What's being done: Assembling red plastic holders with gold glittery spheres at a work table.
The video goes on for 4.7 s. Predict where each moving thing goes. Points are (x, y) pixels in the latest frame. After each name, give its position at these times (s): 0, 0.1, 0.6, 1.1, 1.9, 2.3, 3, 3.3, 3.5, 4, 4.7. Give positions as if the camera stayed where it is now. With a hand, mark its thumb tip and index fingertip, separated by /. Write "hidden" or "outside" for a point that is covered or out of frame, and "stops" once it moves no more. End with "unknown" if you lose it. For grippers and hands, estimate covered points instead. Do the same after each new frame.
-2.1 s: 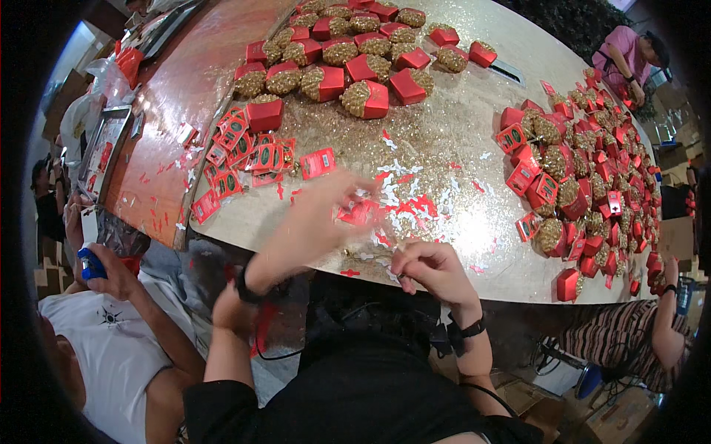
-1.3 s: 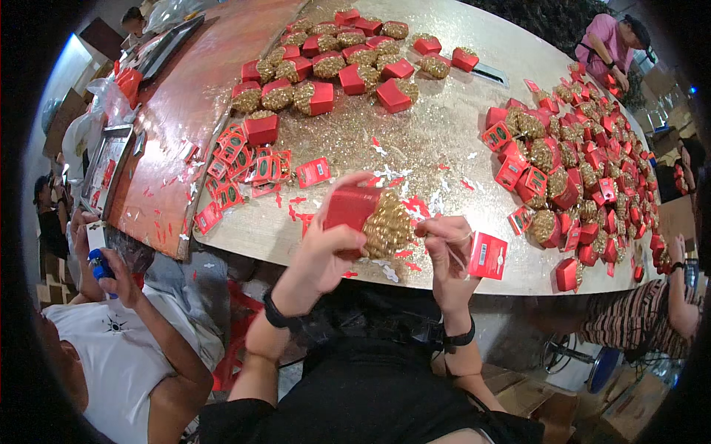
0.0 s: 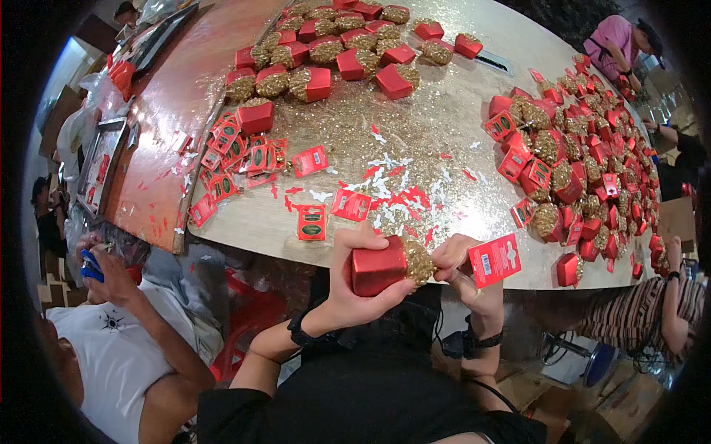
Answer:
red and gold glitter ornament: (389, 265) (391, 266) (374, 279) (359, 278) (384, 272) hidden hidden hidden hidden hidden hidden
red and gold glitter ornament: (256, 115) (256, 115) (256, 115) (256, 115) (256, 115) (256, 115) (315, 175) (379, 242) (374, 246) (377, 259) (387, 257)
red card hang tag: (494, 261) (493, 262) (450, 259) (455, 254) (442, 245) hidden hidden hidden hidden hidden hidden
red card hang tag: (351, 204) (351, 204) (351, 204) (351, 204) (351, 204) (351, 204) (444, 195) (453, 227) stops
left hand: (410, 284)/(381, 243) (410, 285)/(383, 245) (391, 294)/(370, 263) (377, 304)/(341, 259) (380, 297)/(373, 241) (258, 121)/(243, 86) (290, 174)/(305, 147) (380, 251)/(364, 212) (379, 262)/(361, 219) (381, 280)/(356, 235) (392, 280)/(376, 240)
right hand: (435, 270)/(444, 266) (435, 271)/(443, 269) (413, 284)/(419, 275) (400, 288)/(411, 274) (433, 273)/(433, 274) (431, 202)/(424, 176) (440, 193)/(423, 189) (429, 238)/(427, 225) (425, 241)/(424, 228) (421, 246)/(419, 235) (422, 249)/(427, 239)

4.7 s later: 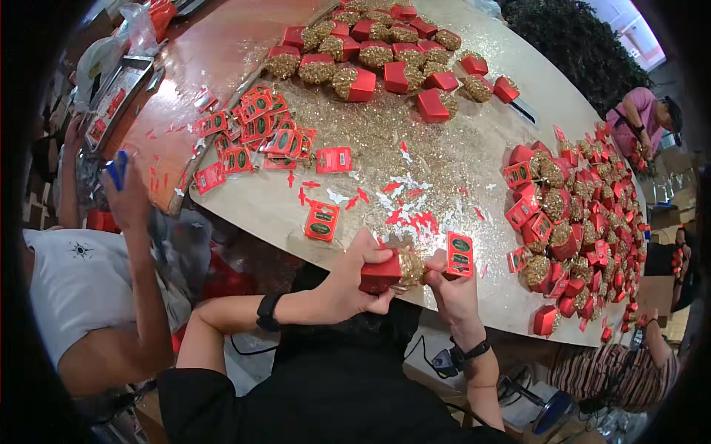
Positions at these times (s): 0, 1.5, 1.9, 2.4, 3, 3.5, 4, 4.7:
red and gold glitter ornament: (354, 83) (280, 161) (312, 218) (348, 267) (360, 275) (355, 267) (629, 223) hidden
red card hang tag: (322, 221) (322, 221) (362, 233) (389, 241) (390, 241) (387, 239) hidden hidden
left hand: (389, 293)/(387, 251) (251, 142)/(297, 129) (293, 211)/(288, 189) (359, 278)/(334, 244) (373, 290)/(348, 257) (370, 282)/(346, 251) (405, 144)/(421, 72) (440, 107)/(437, 76)
right hand: (424, 270)/(430, 261) (345, 244)/(348, 235) (395, 232)/(381, 221) (400, 265)/(401, 253) (402, 266)/(402, 268) (392, 262)/(393, 263) (583, 271)/(595, 261) (471, 261)/(472, 256)

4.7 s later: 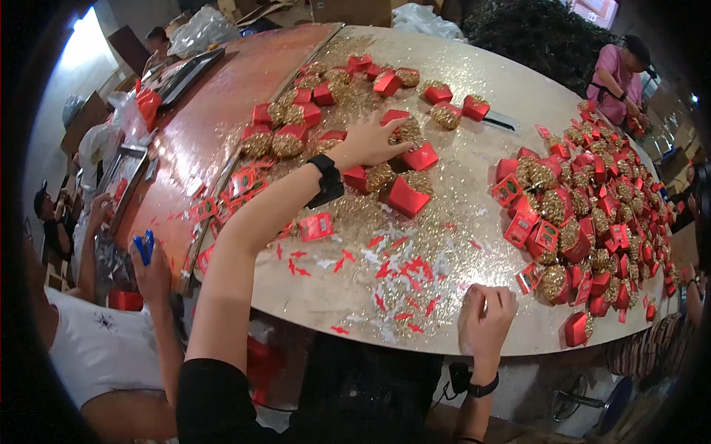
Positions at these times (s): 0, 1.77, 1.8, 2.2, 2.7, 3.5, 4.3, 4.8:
red and gold glitter ornament: hidden hidden hidden hidden hidden (265, 150) (311, 302) (362, 318)
red and gold glitter ornament: (446, 114) (446, 114) (446, 114) (446, 114) (454, 140) stops
red card hang tag: (315, 226) (315, 226) (315, 226) (315, 226) (315, 226) (315, 226) (323, 231) (397, 288)
left hand: (411, 150)/(401, 119) (381, 75)/(372, 66) (385, 84)/(374, 77) (454, 88)/(437, 75) (433, 125)/(439, 111) (224, 119)/(254, 102) (294, 295)/(304, 266) (381, 334)/(357, 291)
right hand: (478, 295)/(477, 290) (477, 330)/(478, 322) (477, 330)/(478, 322) (475, 330)/(475, 321) (479, 326)/(481, 316) (331, 243)/(327, 234) (347, 232)/(347, 220) (417, 292)/(413, 275)

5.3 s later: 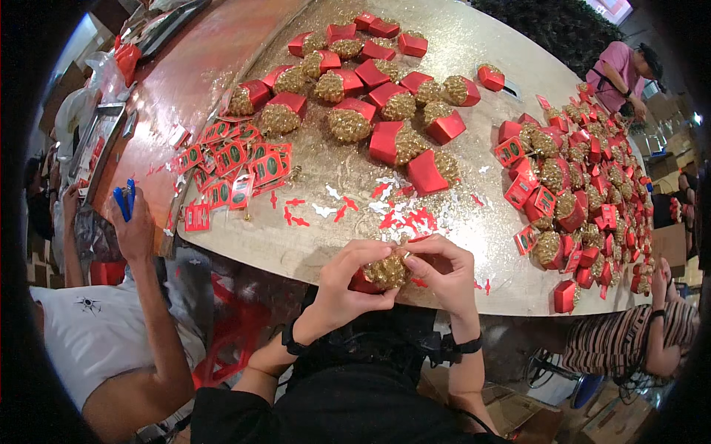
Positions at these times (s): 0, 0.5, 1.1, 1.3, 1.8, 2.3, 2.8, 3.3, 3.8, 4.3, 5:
red and gold glitter ornament: (379, 273) (386, 273) (399, 274) (536, 178) hidden hidden hidden hidden hidden hidden hidden
red and gold glitter ornament: (432, 171) (432, 171) (432, 171) (432, 171) (432, 171) (432, 171) (434, 179) (462, 239) (415, 257) (397, 269) (400, 268)
red card hang tag: hidden hidden hidden hidden (283, 159) (400, 188) (478, 207) (465, 222) (448, 239) (431, 240) (438, 242)
left hand: (393, 289)/(388, 250) (395, 289)/(394, 255) (404, 290)/(411, 256) (371, 261)/(356, 229) (340, 235)/(333, 222) (347, 234)/(341, 222) (432, 198)/(432, 156) (444, 260)/(469, 216) (411, 285)/(422, 245) (403, 300)/(404, 261) (410, 296)/(415, 265)
right hand: (409, 261)/(408, 243) (415, 260)/(411, 256) (432, 262)/(427, 265) (547, 215)/(560, 198) (311, 168)/(302, 159) (434, 187)/(414, 184) (479, 221)/(470, 207) (492, 240)/(496, 227) (444, 259)/(445, 246) (440, 262)/(426, 255) (442, 263)/(430, 256)

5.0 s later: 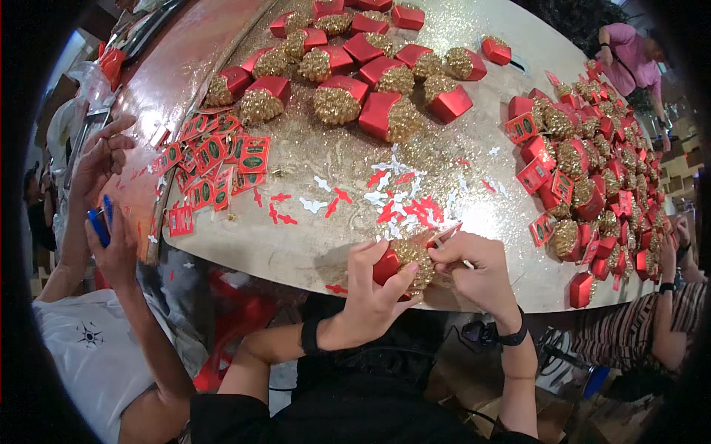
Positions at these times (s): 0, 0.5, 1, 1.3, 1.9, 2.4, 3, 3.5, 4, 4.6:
red and gold glitter ornament: (390, 117) (390, 117) (400, 118) (401, 106) (417, 245) (416, 253) (626, 172) hidden hidden hidden
red card hang tag: hidden hidden (325, 191) (435, 209) (455, 209) (455, 221) hidden hidden hidden hidden
red card hang tag: hidden hidden (292, 195) (333, 174) (333, 174) (333, 174) (333, 174) (333, 174) (333, 174) hidden
left hand: (414, 294)/(418, 263) outside/(481, 434) (392, 150)/(409, 90) (397, 137)/(402, 82) (425, 265)/(421, 201) (415, 273)/(420, 218) (395, 249)/(356, 183) (349, 230)/(348, 225) (349, 268)/(342, 267) (388, 177)/(399, 137)
right hand: (450, 258)/(436, 252) (455, 196)/(464, 174) (349, 199)/(334, 178) (473, 222)/(464, 206) (441, 232)/(441, 215) (453, 241)/(442, 238) (615, 234)/(639, 223) (465, 286)/(468, 281) (449, 301)/(454, 290) (431, 223)/(439, 206)

